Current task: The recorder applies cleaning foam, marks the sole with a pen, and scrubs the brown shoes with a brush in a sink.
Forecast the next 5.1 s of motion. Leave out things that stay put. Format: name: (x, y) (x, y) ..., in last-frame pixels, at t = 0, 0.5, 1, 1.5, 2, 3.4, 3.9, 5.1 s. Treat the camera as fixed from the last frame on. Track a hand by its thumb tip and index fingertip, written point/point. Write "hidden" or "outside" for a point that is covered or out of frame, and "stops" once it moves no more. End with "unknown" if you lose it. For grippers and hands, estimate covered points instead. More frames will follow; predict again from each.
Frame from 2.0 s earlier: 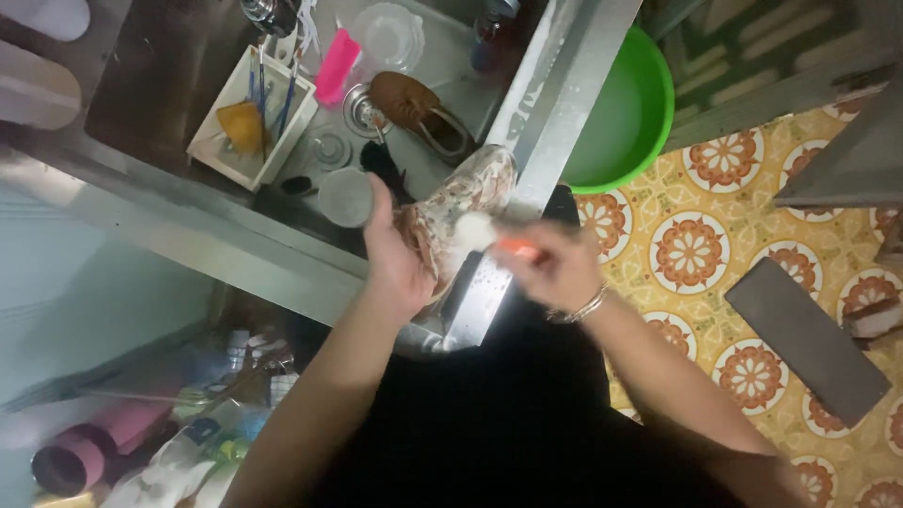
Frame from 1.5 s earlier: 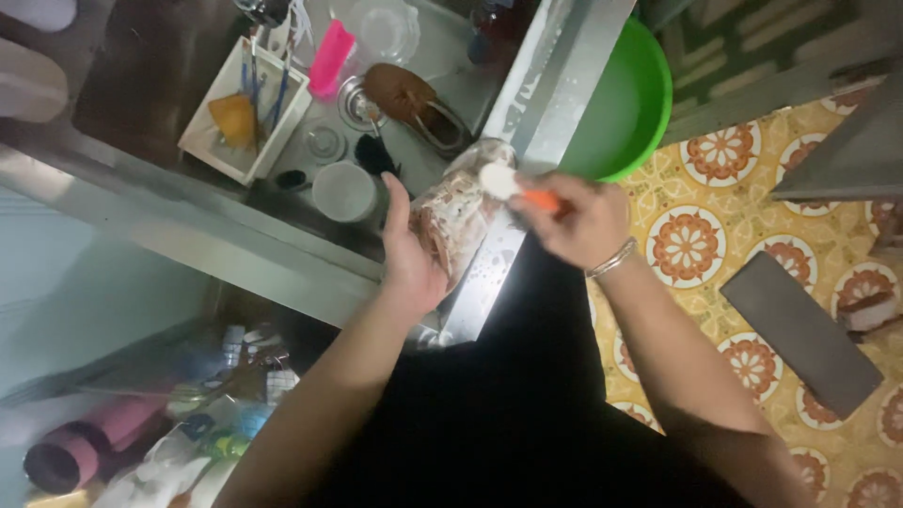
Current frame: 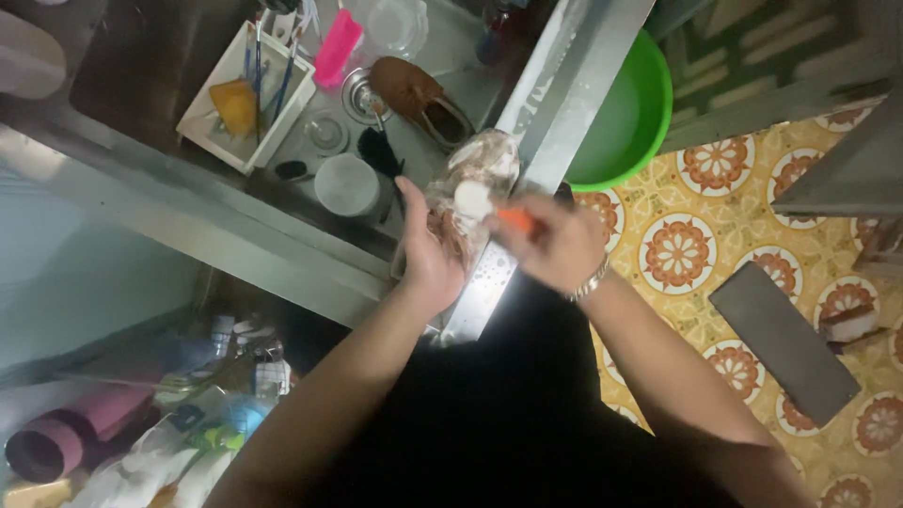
orange-handled brush with white head: (501, 213) (528, 215) (533, 165) (502, 192) (533, 166) (495, 146) (502, 158) (491, 171)
left hand: (397, 184)/(460, 197) (406, 193)/(467, 189) (405, 188)/(477, 182) (406, 190)/(475, 188) (415, 193)/(478, 187) (482, 220)/(484, 215) (484, 221)/(493, 207) (488, 220)/(496, 218)
right hand: (494, 223)/(508, 202) (513, 229)/(524, 204) (520, 174)/(535, 161) (495, 195)/(509, 183) (514, 177)/(527, 165) (491, 158)/(502, 137) (490, 176)/(497, 159) (480, 190)/(484, 174)

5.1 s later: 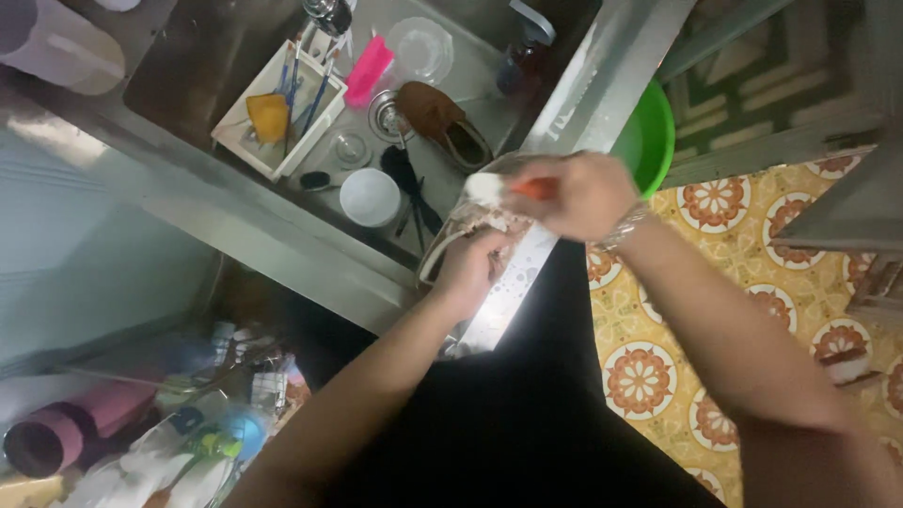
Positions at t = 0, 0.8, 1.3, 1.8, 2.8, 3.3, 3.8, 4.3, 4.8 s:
brown lace-up shoe: (476, 219) (466, 184) (448, 113) (456, 90) (442, 110) (433, 127) (428, 120) (432, 113) (440, 100)
orange-handled brush with white head: (518, 188) (536, 147) hidden hidden hidden hidden hidden hidden hidden
chrome flexible faucet sprayer: (327, 14) (327, 14) (327, 14) (327, 14) outside outside outside outside outside
left hand: (507, 236)/(514, 234) (467, 199)/(478, 173) (423, 127)/(443, 114) (310, 60)/(298, 47) (368, 82)/(380, 76) (369, 29)/(375, 15) (374, 28)/(379, 15) (370, 29)/(376, 15) (374, 41)/(378, 30)
right hand: (506, 204)/(510, 190) (532, 175)/(545, 133) (470, 161)/(442, 142) (457, 84)/(468, 80) (452, 81)/(435, 104) (443, 87)/(429, 104) (417, 125)/(421, 114) (420, 108)/(420, 103) (428, 97)/(430, 95)

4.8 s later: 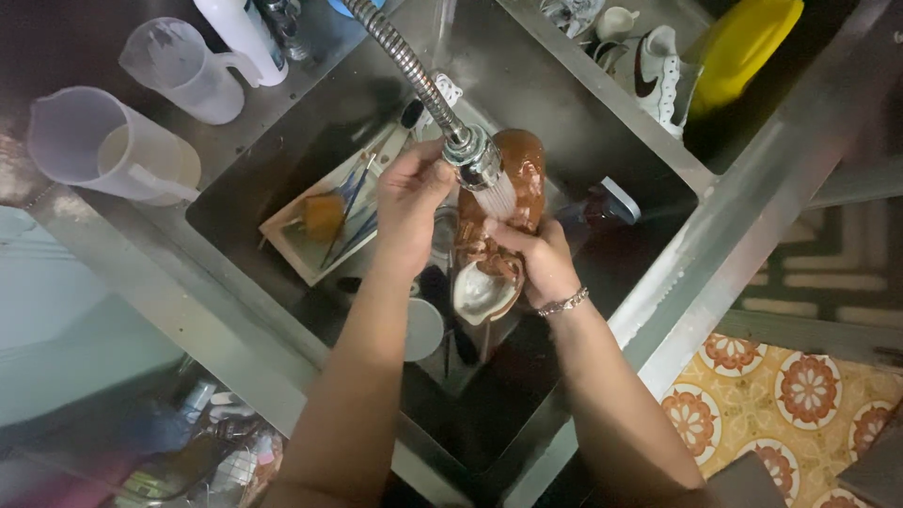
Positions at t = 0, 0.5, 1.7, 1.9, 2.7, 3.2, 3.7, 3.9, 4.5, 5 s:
brown lace-up shoe: (501, 226) (509, 214) (522, 190) (532, 187) (528, 212) (540, 203) (565, 181) (576, 174) (557, 175) (484, 273)
left hand: (450, 165)/(454, 143) (448, 168)/(454, 148) (433, 183)/(452, 163) (438, 178)/(453, 158) (443, 177)/(458, 156) (438, 181)/(455, 156) (431, 185)/(450, 172) (431, 184)/(452, 171) (437, 177)/(448, 154) (436, 171)/(448, 147)
right hand: (491, 225)/(488, 212) (507, 222)/(503, 201) (513, 194)/(517, 179) (521, 191)/(523, 181) (524, 202)/(518, 197) (538, 193)/(536, 186) (548, 183)/(558, 176) (551, 186)/(576, 174) (532, 183)/(591, 156) (470, 259)/(482, 248)

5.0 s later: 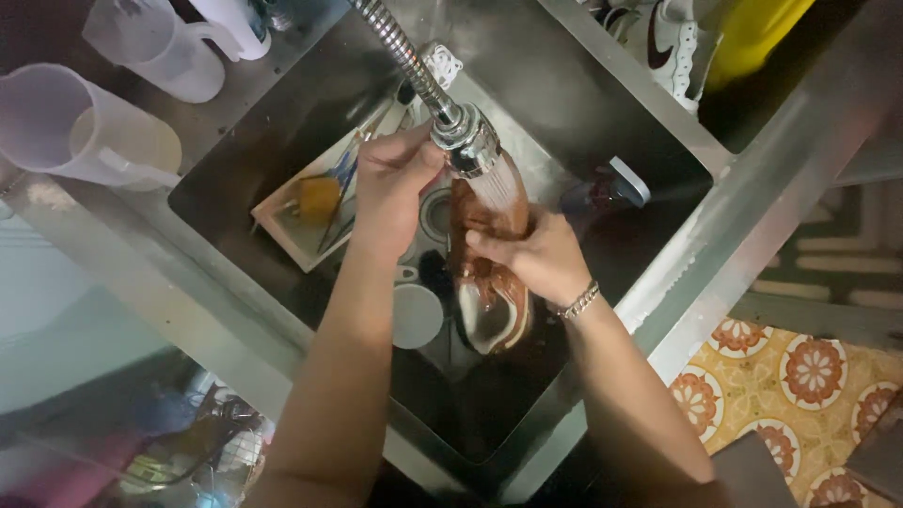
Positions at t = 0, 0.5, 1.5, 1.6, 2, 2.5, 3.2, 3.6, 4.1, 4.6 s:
brown lace-up shoe: (490, 254) (508, 211) (534, 174) (535, 175) (534, 172) (553, 157) (550, 174) (550, 177) (558, 164) (529, 186)
right hand: (475, 239)/(487, 227) (498, 216)/(511, 207) (523, 173)/(532, 165) (526, 170)/(533, 161) (527, 167)/(528, 155) (547, 156)/(548, 154) (561, 158)/(554, 154) (562, 157)/(557, 152) (565, 149)/(557, 151) (555, 157)/(541, 153)

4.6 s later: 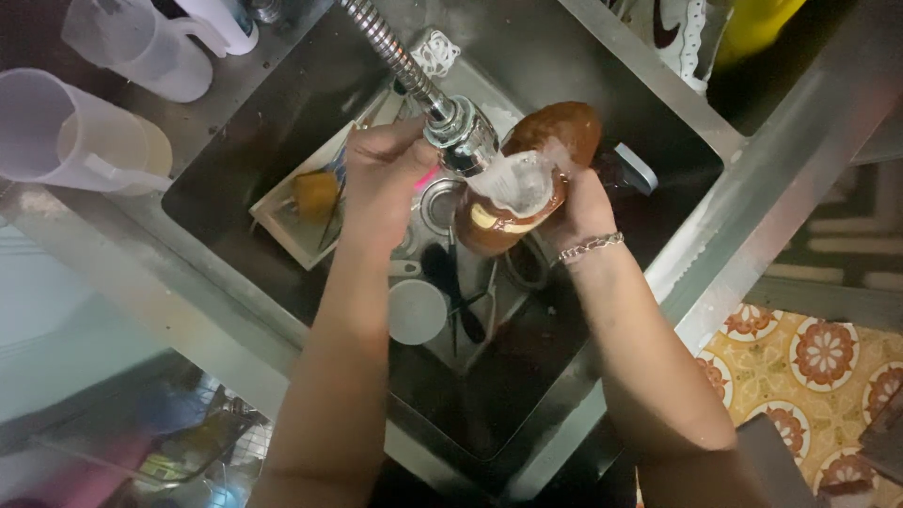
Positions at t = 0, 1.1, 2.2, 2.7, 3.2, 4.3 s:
brown lace-up shoe: (528, 176) (525, 182) (550, 150) (571, 138) (600, 143) (526, 238)
chrome flexible faucet sprayer: (460, 134) (459, 137) (457, 139) (444, 138) (415, 142) (415, 142)
left hand: (434, 145)/(442, 117) (436, 148)/(449, 126) (429, 153)/(447, 124) (392, 133)/(416, 132) (471, 174)/(486, 164) (462, 140)/(530, 130)
right hand: (553, 146)/(539, 142) (553, 127)/(522, 142) (552, 136)/(545, 127) (577, 126)/(571, 117) (586, 152)/(622, 135) (511, 341)/(602, 255)

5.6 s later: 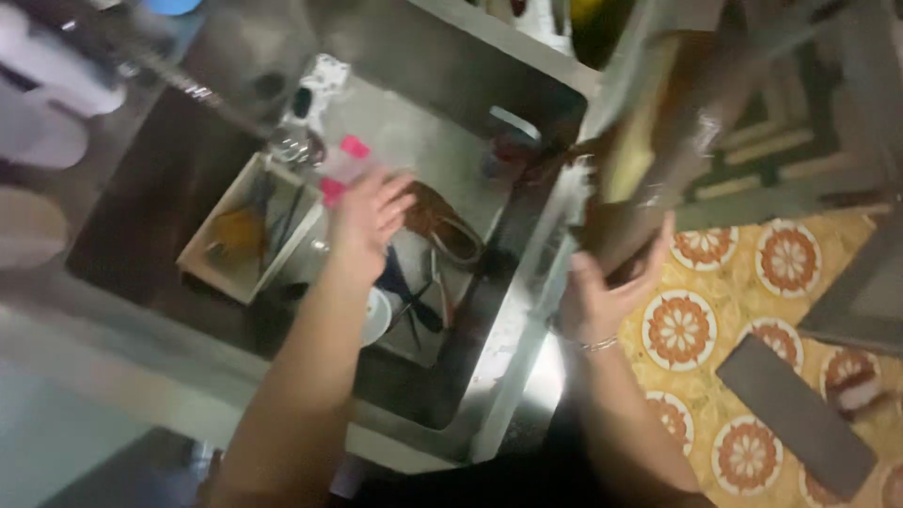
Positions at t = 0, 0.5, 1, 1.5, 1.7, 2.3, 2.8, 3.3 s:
brown lace-up shoe: (439, 222) (439, 222) (439, 222) (439, 222) (411, 219) (399, 208) (374, 268) (365, 269)
chrome flexible faucet sprayer: (296, 145) (296, 145) (296, 145) (296, 145) (296, 145) (296, 145) (319, 107) (311, 106)
left hand: (373, 172)/(392, 167) (309, 192)/(315, 175) (287, 195)/(300, 196) (230, 124)/(219, 101) (202, 89)/(177, 64) (230, 147)/(231, 88) (296, 97)/(293, 106) (269, 109)/(279, 127)
right hand: (559, 257)/(656, 204) (624, 281)/(609, 265) (667, 261)/(654, 259) (505, 217)/(507, 210) (430, 288)/(437, 281) (405, 249)/(408, 232) (363, 311)/(364, 290) (351, 307)/(351, 296)

